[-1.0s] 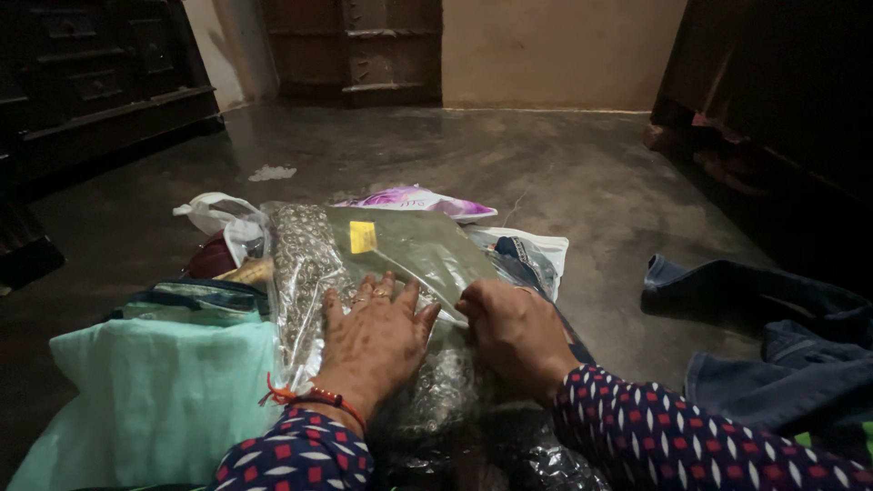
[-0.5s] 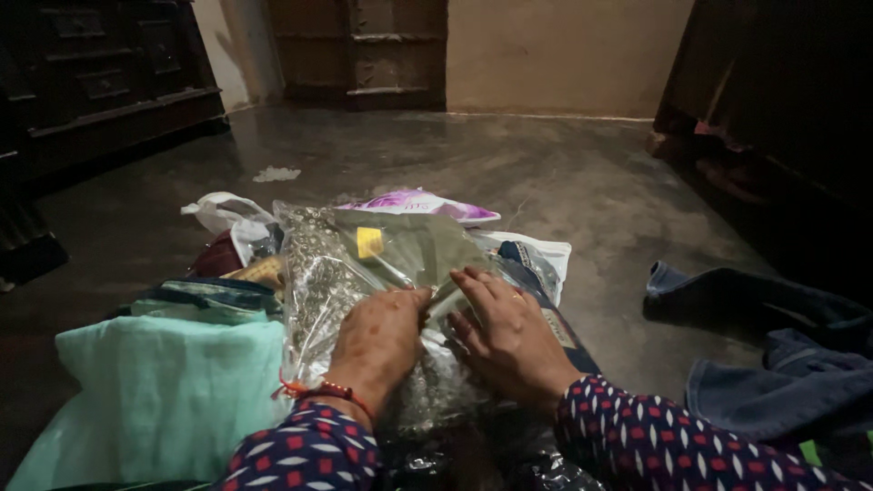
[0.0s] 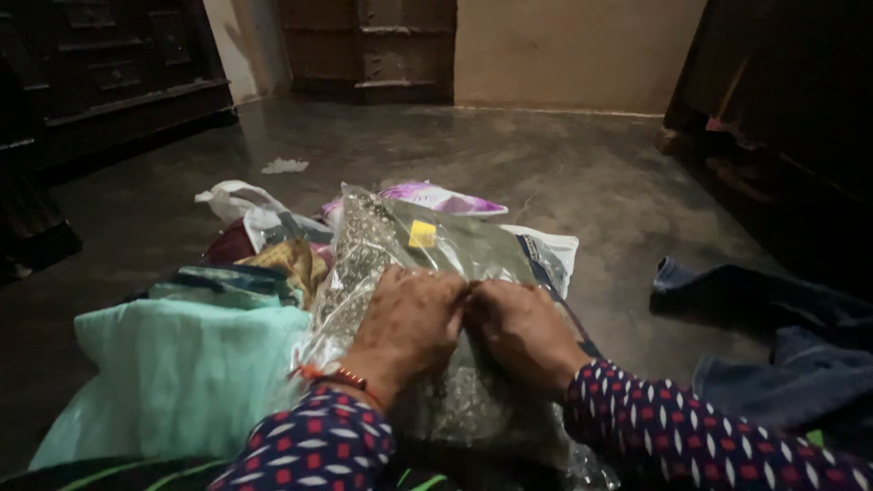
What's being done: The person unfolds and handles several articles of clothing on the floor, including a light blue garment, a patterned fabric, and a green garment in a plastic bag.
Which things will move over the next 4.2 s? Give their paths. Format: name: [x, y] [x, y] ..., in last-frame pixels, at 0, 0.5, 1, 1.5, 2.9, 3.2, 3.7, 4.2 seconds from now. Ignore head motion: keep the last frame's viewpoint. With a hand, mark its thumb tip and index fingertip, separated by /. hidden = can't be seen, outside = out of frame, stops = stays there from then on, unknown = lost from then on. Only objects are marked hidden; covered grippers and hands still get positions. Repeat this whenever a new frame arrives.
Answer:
olive green embroidered garment in clear plastic bag: [443, 316] [448, 330] [445, 332] [444, 331] [446, 333] [446, 334] [452, 333] [440, 338]
left hand: [461, 305]/[464, 302] [468, 330]/[449, 273] [449, 305]/[456, 302] [463, 291]/[458, 289] [448, 305]/[441, 296] [449, 308]/[435, 269] [447, 303]/[450, 295] [494, 299]/[486, 255]
right hand: [473, 314]/[469, 303] [482, 304]/[482, 302] [462, 303]/[461, 267] [484, 278]/[485, 259] [464, 319]/[458, 306] [476, 317]/[471, 285] [475, 322]/[475, 265] [485, 308]/[471, 281]

